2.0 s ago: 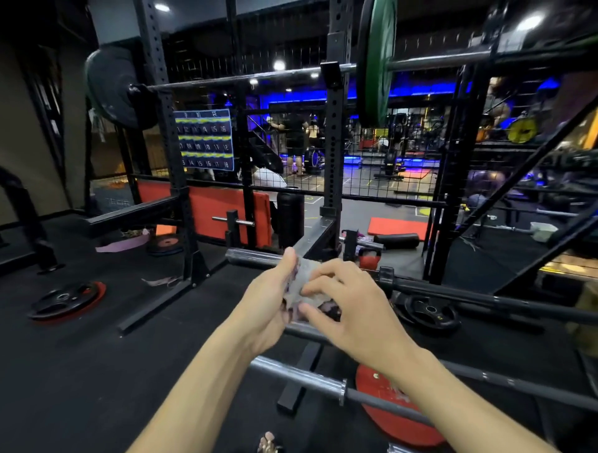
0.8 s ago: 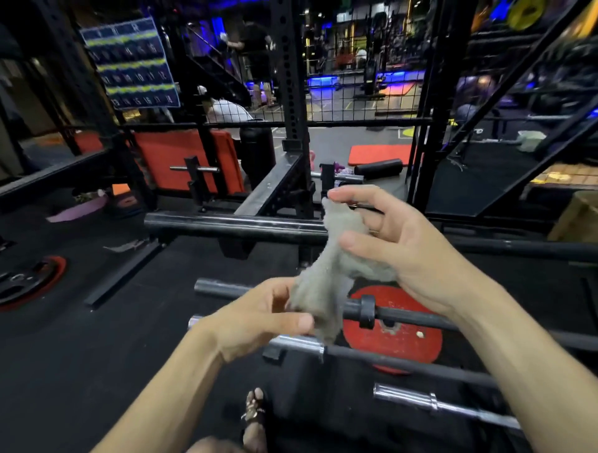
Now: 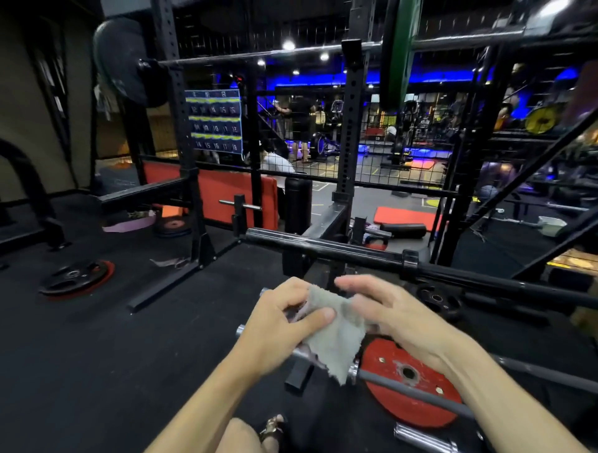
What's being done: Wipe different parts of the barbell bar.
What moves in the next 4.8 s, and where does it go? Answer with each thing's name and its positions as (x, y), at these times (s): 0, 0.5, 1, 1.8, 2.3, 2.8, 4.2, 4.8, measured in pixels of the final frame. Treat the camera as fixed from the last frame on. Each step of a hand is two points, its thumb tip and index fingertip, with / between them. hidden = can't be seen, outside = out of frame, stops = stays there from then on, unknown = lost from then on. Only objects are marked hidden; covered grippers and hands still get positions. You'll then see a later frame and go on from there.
small grey cleaning cloth: (335, 330) (310, 290) (333, 244) (317, 243) (266, 235) (247, 235) (271, 233) (258, 231)
left hand: (334, 314)/(321, 319) (306, 287)/(310, 282) (290, 261)/(296, 255) (270, 246)/(282, 246) (255, 246)/(251, 233) (250, 247)/(248, 231) (247, 251)/(246, 235) (243, 252)/(243, 234)
right hand: (345, 299)/(336, 285) (315, 289)/(316, 274) (329, 233)/(321, 219) (313, 252)/(319, 228) (276, 245)/(265, 222) (259, 242)/(246, 219) (285, 249)/(272, 226) (269, 248)/(260, 225)

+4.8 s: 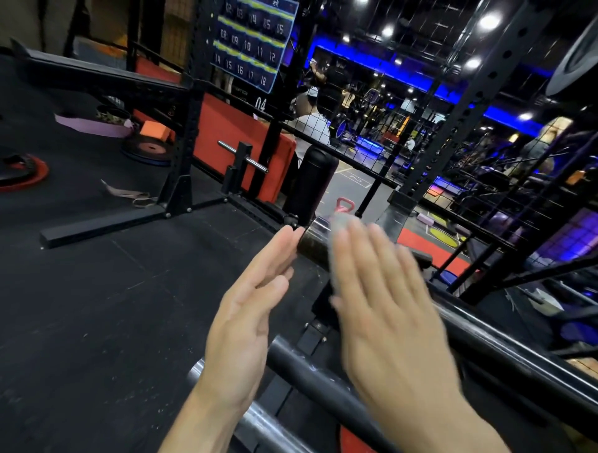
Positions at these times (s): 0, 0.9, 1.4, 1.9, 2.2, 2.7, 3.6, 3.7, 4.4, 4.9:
small grey cleaning cloth: (337, 241) (411, 294) (357, 263) (333, 248) (334, 227) (342, 237) (444, 305) (504, 343) (478, 331) outside
left hand: (286, 285)/(297, 235) (286, 283)/(300, 236) (264, 268)/(278, 227) (286, 284)/(297, 239) (299, 290)/(307, 239) (288, 289)/(296, 234) (313, 287)/(305, 231) (319, 288)/(307, 232) (310, 296)/(310, 237) (431, 336)/(401, 296)
right hand: (350, 293)/(350, 228) (421, 322)/(418, 260) (374, 299)/(369, 234) (355, 286)/(352, 220) (339, 285)/(346, 218) (352, 279)/(358, 221) (464, 352)/(472, 285) (517, 383)/(537, 320) (495, 335)/(491, 303) outside

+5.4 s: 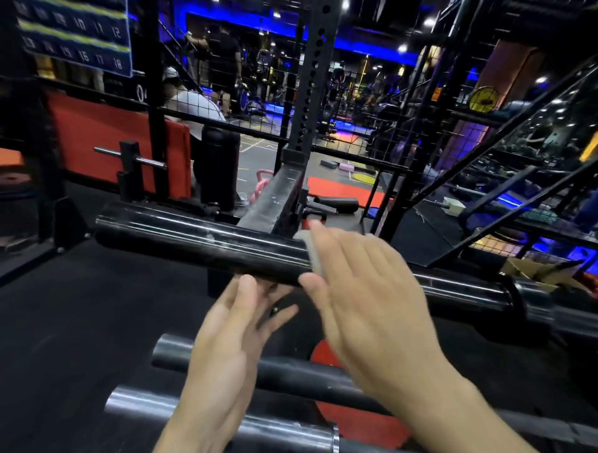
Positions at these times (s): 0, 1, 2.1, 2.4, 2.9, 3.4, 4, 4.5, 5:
small grey cleaning cloth: (309, 250) (259, 248) (213, 226) (292, 267) (210, 257) (213, 261) (439, 296) (451, 307) (501, 297)
left hand: (248, 271)/(275, 266) (185, 274)/(232, 263) (177, 271)/(232, 256) (171, 258)/(224, 249) (219, 275)/(234, 266) (212, 276)/(229, 260) (242, 283)/(277, 278) (312, 297)/(317, 290) (351, 294)/(339, 287)
right hand: (310, 272)/(318, 231) (297, 286)/(259, 224) (247, 291)/(214, 219) (303, 274)/(296, 224) (219, 248)/(227, 202) (224, 246)/(241, 205) (453, 306)/(452, 257) (475, 323)/(478, 265) (529, 327)/(502, 282)

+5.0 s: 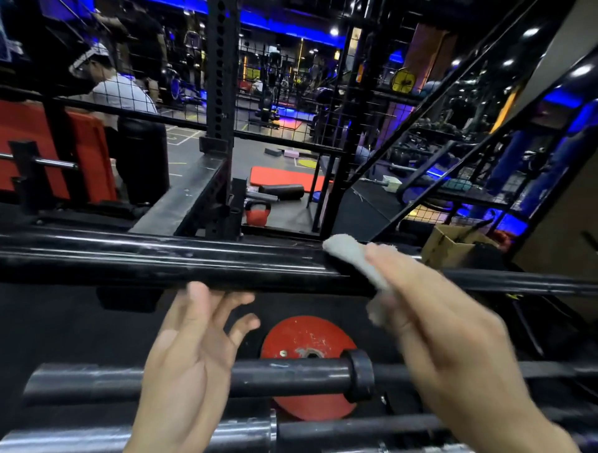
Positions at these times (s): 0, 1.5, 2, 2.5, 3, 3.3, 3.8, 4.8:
small grey cleaning cloth: (363, 265) (392, 362) (361, 369) (368, 369) (358, 354) (364, 368) (364, 365) (355, 352)
left hand: (202, 286)/(221, 279) (326, 414)/(321, 400) (324, 374)/(324, 370) (326, 378)/(320, 373) (336, 380)/(331, 380) (338, 379)/(328, 380) (337, 380)/(322, 404) (333, 385)/(318, 375)
right hand: (388, 291)/(361, 251) (408, 357)/(393, 340) (365, 382)/(355, 345) (368, 375)/(352, 352) (349, 336)/(366, 369) (360, 372)/(351, 359) (362, 381)/(351, 347) (349, 345)/(346, 363)

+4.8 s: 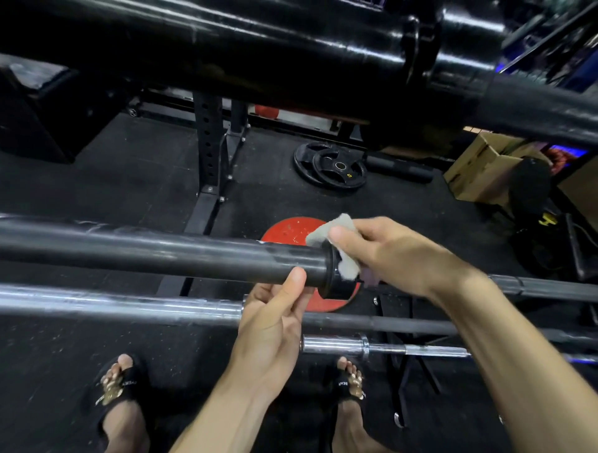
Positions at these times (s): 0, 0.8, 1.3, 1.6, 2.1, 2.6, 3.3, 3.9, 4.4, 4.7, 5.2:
small grey cleaning cloth: (339, 243) (358, 250) (328, 263) (329, 264) (334, 261) (330, 262) (333, 264) (362, 288) (338, 277) (336, 267) (318, 240)
left hand: (301, 276)/(290, 265) (305, 277)/(289, 276) (308, 275)/(299, 272) (313, 277)/(303, 275) (310, 279)/(288, 281) (307, 281)/(289, 285) (317, 276)/(303, 272) (312, 281)/(300, 285) (306, 273)/(301, 272) (307, 280)/(289, 289) (309, 272)/(299, 266)
right hand: (332, 233)/(326, 254) (364, 238)/(340, 257) (325, 246)/(320, 255) (329, 264)/(321, 256) (338, 270)/(315, 263) (330, 282)/(325, 236) (332, 284)/(321, 244) (368, 271)/(349, 285) (343, 252)/(333, 234) (342, 248)/(352, 219) (333, 245)/(329, 247)

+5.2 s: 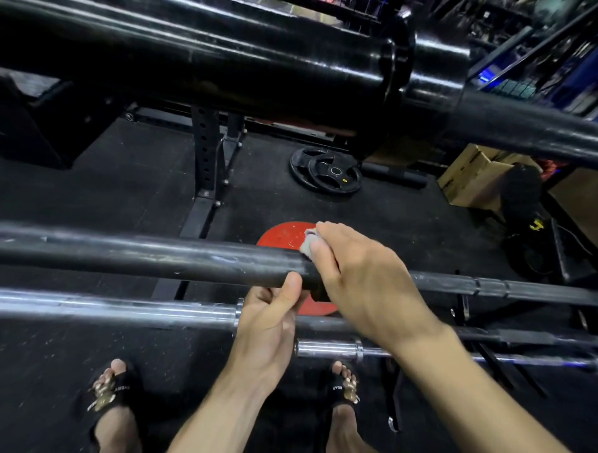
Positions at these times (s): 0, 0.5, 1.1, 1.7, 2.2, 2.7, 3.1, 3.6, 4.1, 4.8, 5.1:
small grey cleaning cloth: (310, 244) (349, 241) (324, 240) (334, 288) (324, 241) (370, 284) (331, 251) (353, 272) (306, 348) (306, 342) (299, 346)
left hand: (301, 275)/(292, 270) (301, 287)/(284, 283) (303, 287)/(292, 273) (308, 282)/(290, 282) (302, 283)/(303, 273) (312, 285)/(296, 281) (310, 289)/(291, 292) (321, 338)/(310, 295) (302, 382)/(308, 333) (308, 383)/(312, 325) (311, 371)/(318, 326)
right hand: (325, 249)/(321, 251) (356, 224)/(331, 219) (331, 232)/(312, 239) (356, 312)/(331, 283) (335, 233)/(317, 235) (395, 282)/(383, 264) (350, 253)/(325, 238) (373, 249)/(353, 250) (319, 327)/(304, 322) (317, 323)/(310, 317) (320, 331)/(307, 319)

